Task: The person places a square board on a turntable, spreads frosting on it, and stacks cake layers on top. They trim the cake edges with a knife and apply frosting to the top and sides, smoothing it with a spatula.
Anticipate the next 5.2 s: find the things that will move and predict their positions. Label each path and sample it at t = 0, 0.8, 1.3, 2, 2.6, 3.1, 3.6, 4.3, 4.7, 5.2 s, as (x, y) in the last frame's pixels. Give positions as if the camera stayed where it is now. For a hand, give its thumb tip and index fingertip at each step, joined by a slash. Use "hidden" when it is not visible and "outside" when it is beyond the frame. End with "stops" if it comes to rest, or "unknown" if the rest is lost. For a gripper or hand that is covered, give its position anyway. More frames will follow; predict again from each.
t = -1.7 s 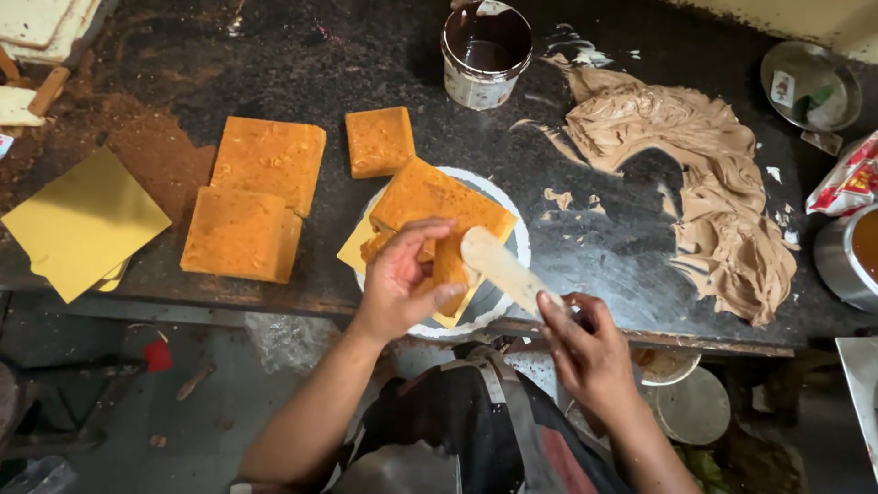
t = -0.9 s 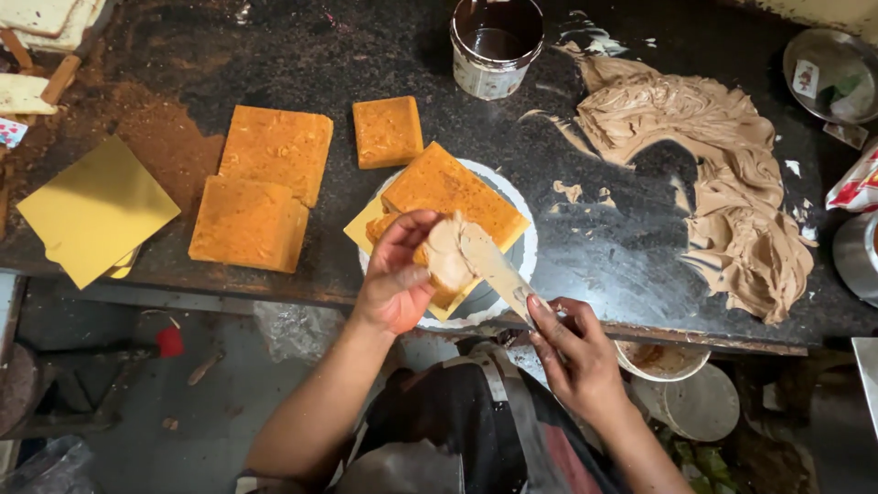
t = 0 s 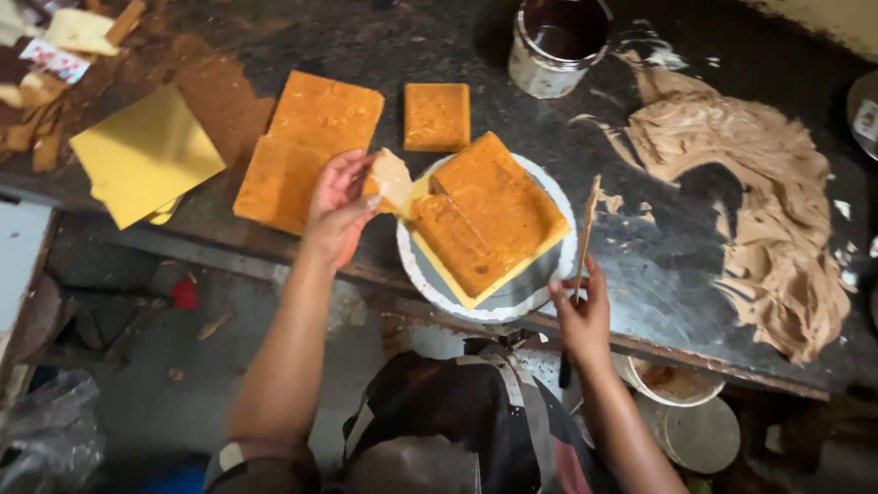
black-handled metal spatula: (578, 279) (570, 202) (561, 202) (619, 220) (636, 168) stops
small frosted cake piece: (387, 180) (416, 226) (419, 218) (418, 236) (418, 236) (513, 267) (546, 156) (546, 156) (546, 156) (503, 121)
square layered cake on gold board: (483, 220) (483, 220) (483, 220) (458, 189) (454, 228) (463, 236) (487, 235) (483, 238) (477, 227) (495, 208)
round white-rimmed cake turntable: (487, 239) (499, 229) (496, 227) (477, 195) (459, 217) (465, 222) (475, 228) (468, 235) (462, 230) (479, 220)
left hand: (378, 202)/(363, 155) (413, 250)/(408, 211) (416, 242)/(413, 202) (412, 260)/(394, 218) (409, 225)/(391, 169) (434, 235)/(407, 195) (481, 197)/(479, 156) (513, 243)/(514, 202) (493, 207)/(486, 170) (442, 157)/(447, 136)
right hand: (556, 286)/(587, 255) (575, 224)/(614, 193) (571, 230)/(603, 197) (624, 242)/(640, 225) (544, 263)/(561, 225) (568, 246)/(552, 209) (590, 262)/(603, 237) (562, 234)/(565, 209) (523, 227)/(555, 187) (570, 219)/(609, 196)

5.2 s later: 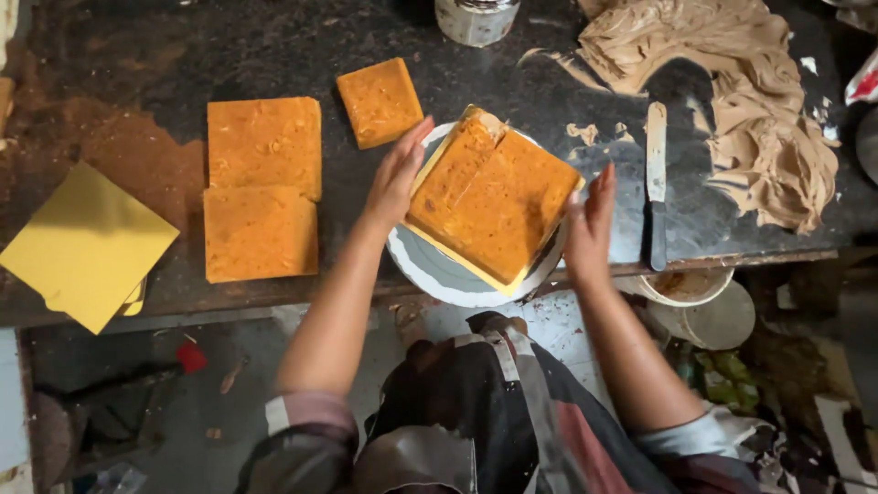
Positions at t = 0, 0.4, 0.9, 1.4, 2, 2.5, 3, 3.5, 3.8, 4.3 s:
small frosted cake piece: (484, 123) (468, 134) (413, 198) (434, 228) (494, 291) (531, 290) hidden hidden hidden (522, 284)
square layered cake on gold board: (491, 199) (499, 202) (483, 196) (495, 202) (502, 228) (500, 229) (492, 247) (499, 244) (470, 243) (470, 243)
round white-rimmed cake turntable: (476, 215) (486, 220) (488, 216) (503, 211) (508, 220) (492, 223) stops
left hand: (422, 153)/(423, 124) (450, 160)/(440, 123) (402, 139)/(425, 114) (414, 163)/(431, 127) (455, 195)/(458, 156) (460, 214)/(442, 163) (486, 247)/(470, 197) (464, 235)/(439, 187) (517, 196)/(498, 126) (478, 164)/(472, 91)
right hand: (575, 194)/(615, 159) (552, 197)/(584, 156) (584, 197)/(600, 167) (559, 193)/(585, 152) (608, 241)/(625, 207) (567, 241)/(588, 196) (507, 233)/(525, 183) (489, 210)/(496, 167) (579, 173)/(527, 119) (574, 156)/(562, 78)

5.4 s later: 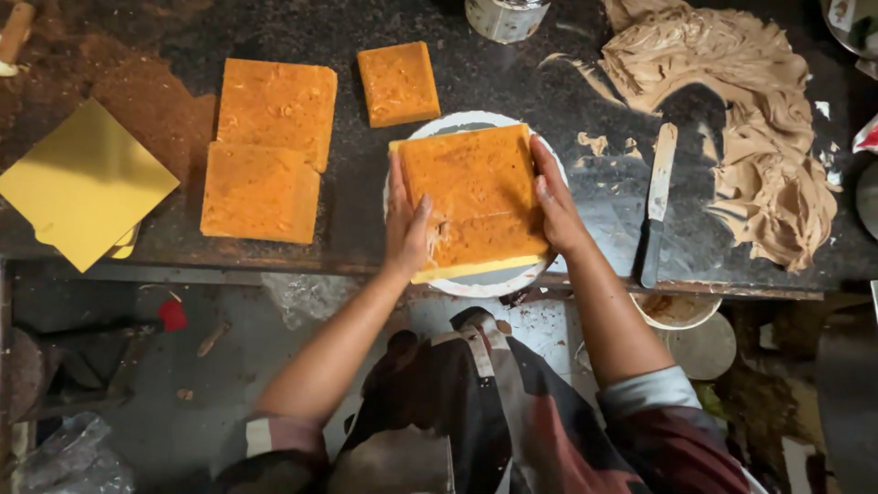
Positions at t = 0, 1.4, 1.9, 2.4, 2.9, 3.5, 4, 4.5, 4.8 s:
square layered cake on gold board: (469, 200) (572, 381) stops
round white-rimmed cake turntable: (476, 204) (564, 372) stops
left hand: (426, 200)/(393, 156) outside/(187, 449) outside outside outside outside outside outside outside
right hand: (538, 181)/(534, 142) (247, 444)/(150, 474) outside outside outside outside unknown

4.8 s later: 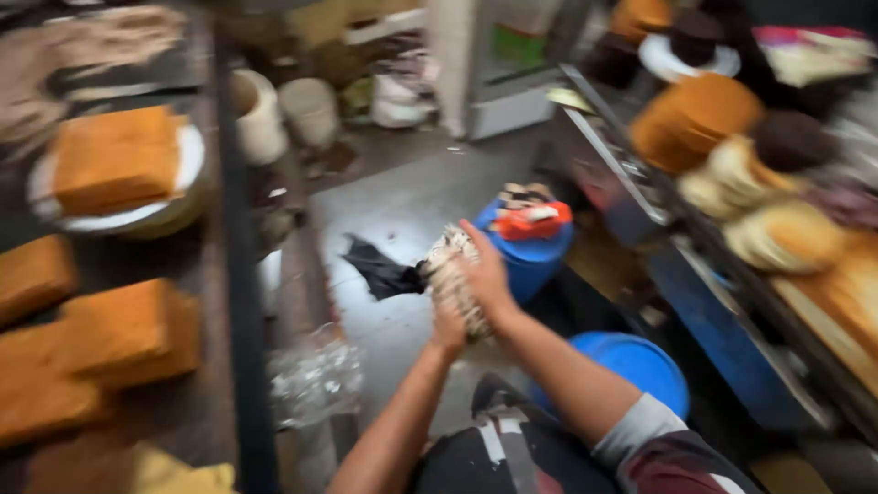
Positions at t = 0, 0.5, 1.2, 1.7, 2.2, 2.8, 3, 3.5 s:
square layered cake on gold board: (117, 162) (117, 162) (117, 162) (170, 303) (110, 288) (146, 306) (283, 357) (370, 306)
black and white patterned rag: (446, 277) (220, 324) outside outside stops
left hand: (455, 282)/(457, 257) (251, 326)/(267, 314) (130, 460)/outside (150, 393)/(158, 382) (137, 370)/(119, 380) (313, 254)/(294, 303) (449, 343)/(431, 387) (474, 386)/(442, 410)
right hand: (452, 255)/(456, 229) (241, 385)/(231, 351) (189, 159)/(184, 161) (187, 233)/(195, 232) (116, 233)/(110, 245) (62, 320)/(70, 348) (146, 334)/(151, 326) (237, 263)/(229, 264)

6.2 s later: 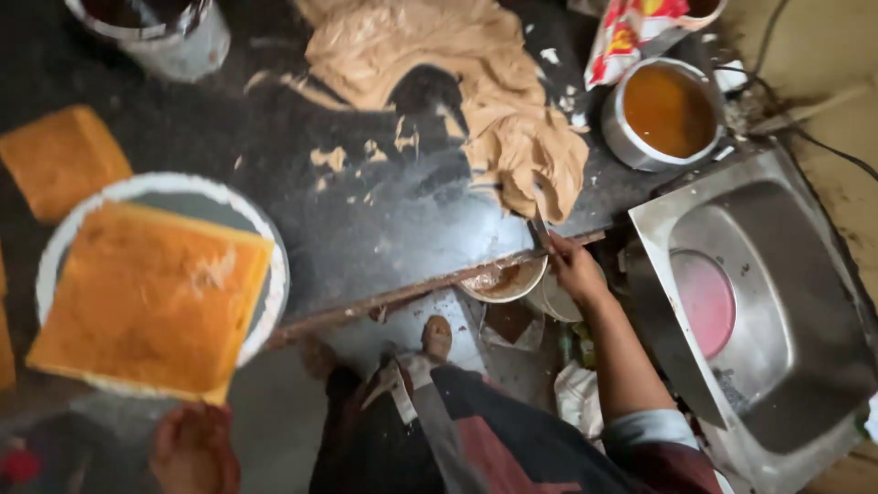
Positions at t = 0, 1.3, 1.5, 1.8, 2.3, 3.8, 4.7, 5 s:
black-handled metal spatula: (543, 233) (107, 404) (86, 405) (83, 437) (414, 242) (75, 384) (107, 337) (77, 348)
square layered cake on gold board: (151, 302) (151, 302) (151, 302) (151, 302) (151, 302) (151, 302) (120, 319) (117, 323)
round white-rimmed cake turntable: (162, 281) (109, 356) (108, 359) (128, 352) (97, 380) (27, 387) (32, 372) (28, 378)
left hand: (198, 463)/(199, 455) (105, 476)/(68, 467) (108, 482)/(77, 469) (112, 477)/(102, 465) outside outside outside outside
right hand: (549, 251)/(547, 240) (170, 403)/(131, 389) (161, 400)/(123, 389) (163, 428)/(118, 418) (433, 275)/(431, 251) (162, 363)/(107, 357) (176, 352)/(132, 328) (158, 359)/(119, 340)

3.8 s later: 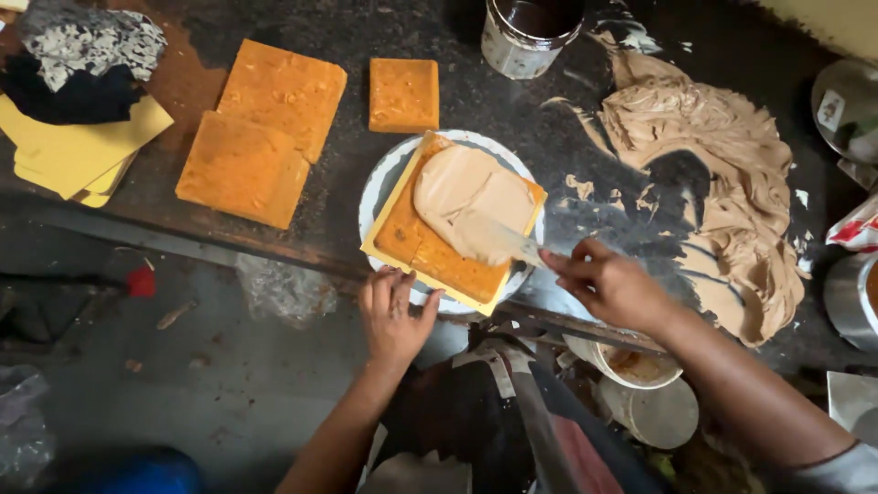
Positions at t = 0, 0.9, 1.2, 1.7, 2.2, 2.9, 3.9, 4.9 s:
black-handled metal spatula: (532, 252) (568, 240) (546, 233) (538, 228) (574, 235) (544, 237) (575, 245) (516, 273)
square layered cake on gold board: (456, 220) (466, 213) (468, 216) (470, 214) (477, 204) (472, 219) (473, 221) (494, 216)
round white-rimmed cake turntable: (450, 222) (456, 216) (463, 220) (460, 220) (475, 210) (471, 224) (471, 220) (487, 212)
left hand: (439, 291)/(412, 274) (401, 303)/(393, 292) (447, 319)/(436, 288) (453, 324)/(445, 289) (432, 309)/(429, 281) (493, 348)/(488, 297) (462, 341)/(465, 306) (474, 347)/(476, 303)
right hand: (563, 277)/(542, 249) (589, 280)/(581, 246) (568, 274)/(556, 244) (555, 266)/(532, 243) (594, 277)/(589, 244) (570, 274)/(555, 245) (576, 280)/(566, 260) (546, 314)/(533, 278)

